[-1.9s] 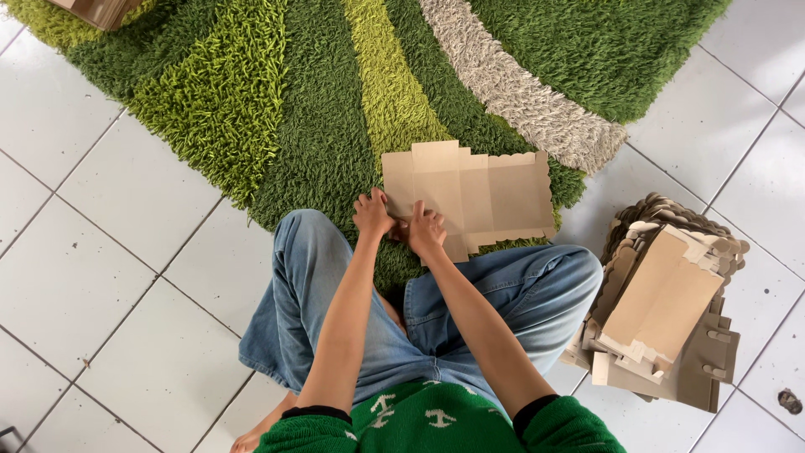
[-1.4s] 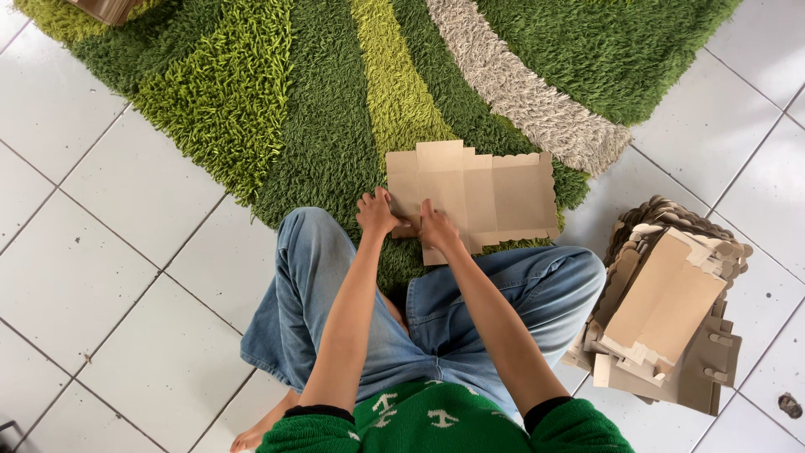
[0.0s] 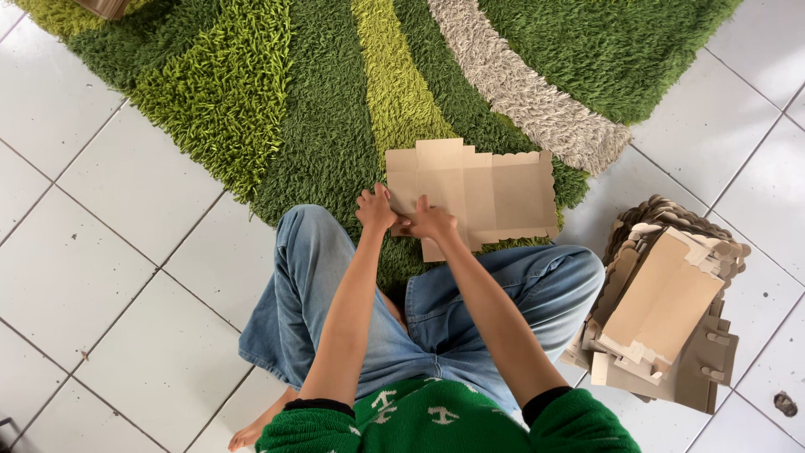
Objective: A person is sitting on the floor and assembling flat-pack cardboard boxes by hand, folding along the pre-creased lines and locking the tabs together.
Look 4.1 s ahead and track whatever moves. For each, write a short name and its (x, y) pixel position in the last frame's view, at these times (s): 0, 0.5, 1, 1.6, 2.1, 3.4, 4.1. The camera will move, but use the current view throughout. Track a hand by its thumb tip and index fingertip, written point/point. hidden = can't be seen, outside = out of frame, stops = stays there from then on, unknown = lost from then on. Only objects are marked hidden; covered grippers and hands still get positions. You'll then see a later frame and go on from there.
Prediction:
brown cardboard box blank with scalloped edges: (470, 196) (471, 197) (469, 196) (471, 195) (470, 197) (431, 157) (430, 156)
left hand: (395, 218)/(386, 197) (390, 216)/(386, 198) (394, 218)/(386, 197) (392, 218)/(388, 198) (399, 195)/(392, 196) (425, 245)/(426, 225) (407, 199)/(398, 196)
right hand: (415, 229)/(420, 209) (422, 228)/(423, 201) (418, 233)/(420, 213) (426, 229)/(422, 205) (424, 242)/(425, 236) (450, 230)/(441, 218) (452, 211)/(459, 193)

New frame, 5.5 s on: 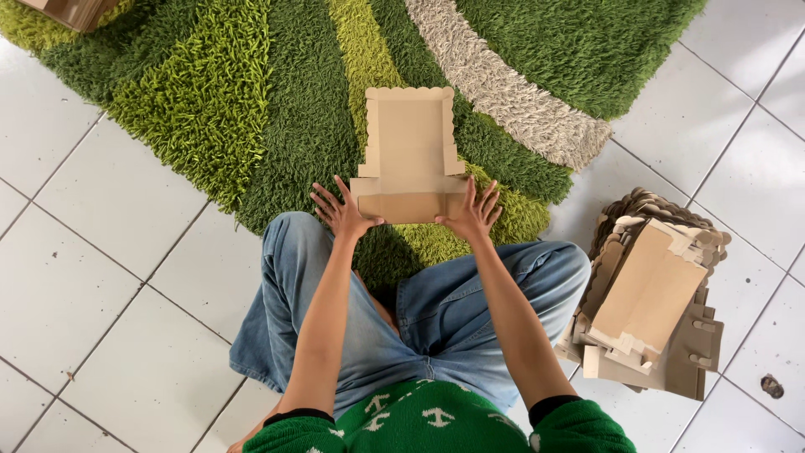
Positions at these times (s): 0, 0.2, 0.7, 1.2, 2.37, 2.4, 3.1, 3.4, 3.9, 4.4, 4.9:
brown cardboard box blank with scalloped edges: (410, 157) (411, 158) (410, 158) (411, 158) (413, 162) (413, 161) (422, 172) (422, 196) (420, 181) stops
left hand: (383, 219)/(335, 174) (378, 220)/(332, 173) (394, 220)/(395, 189) (395, 222)/(356, 185) (362, 201)/(358, 194) (364, 201)/(362, 196) (372, 199)/(373, 178) (423, 220)/(423, 218) (343, 149)/(359, 163) (376, 189)/(370, 174) (375, 191)/(366, 172)
right hand: (434, 221)/(473, 175) (451, 220)/(487, 176) (407, 223)/(427, 190) (410, 219)/(445, 182) (468, 213)/(475, 197) (466, 214)/(475, 197) (444, 240)/(438, 237) (442, 259)/(435, 255) (425, 171)/(427, 160) (474, 156)/(473, 156) (468, 167)/(470, 181)

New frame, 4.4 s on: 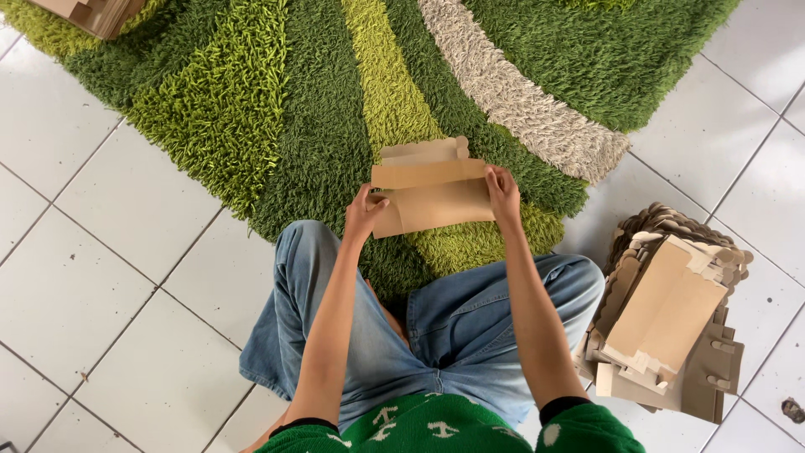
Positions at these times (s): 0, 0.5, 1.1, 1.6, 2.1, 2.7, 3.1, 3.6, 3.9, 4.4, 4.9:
left hand: (388, 199)/(382, 183) (387, 201)/(378, 180) (385, 205)/(387, 189) (418, 234)/(394, 190) (413, 234)/(393, 191) (386, 236)/(357, 184) (421, 235)/(412, 201) (405, 235)/(378, 196) (391, 236)/(359, 195) (420, 237)/(407, 200) (395, 235)/(359, 196)
right hand: (488, 168)/(486, 168) (482, 179)/(483, 192) (470, 209)/(472, 188) (417, 236)/(454, 193) (413, 235)/(451, 191) (468, 232)/(506, 193) (426, 236)/(456, 200) (432, 235)/(463, 195) (455, 237)/(474, 196) (418, 235)/(440, 202) (443, 233)/(469, 196)

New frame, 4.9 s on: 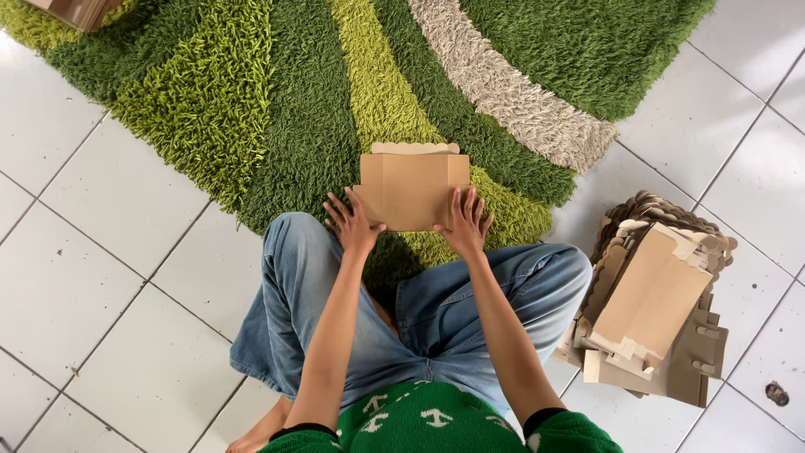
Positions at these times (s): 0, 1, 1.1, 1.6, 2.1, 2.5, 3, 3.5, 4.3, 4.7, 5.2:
brown cardboard box blank with scalloped edges: (415, 189) (428, 193) (427, 192) (431, 194) (424, 199) (423, 199) (423, 193) (420, 192) (422, 196) stops
left hand: (384, 227)/(347, 187) (358, 201)/(359, 197) (358, 201)/(359, 196) (384, 208)/(368, 179) (378, 207)/(359, 184) (363, 177)/(365, 185) (382, 174)/(369, 163) (387, 202)/(354, 191) (387, 215)/(361, 208) (385, 222)/(362, 213) (384, 216)/(363, 204)
right hand: (431, 225)/(457, 187) (497, 203)/(493, 188) (498, 197)/(494, 183) (498, 189)/(496, 183) (480, 198)/(477, 209) (465, 202)/(471, 205) (462, 202)/(479, 195) (475, 200)/(482, 202) (467, 207)/(486, 206) (464, 217)/(484, 217) (467, 217)/(478, 217)

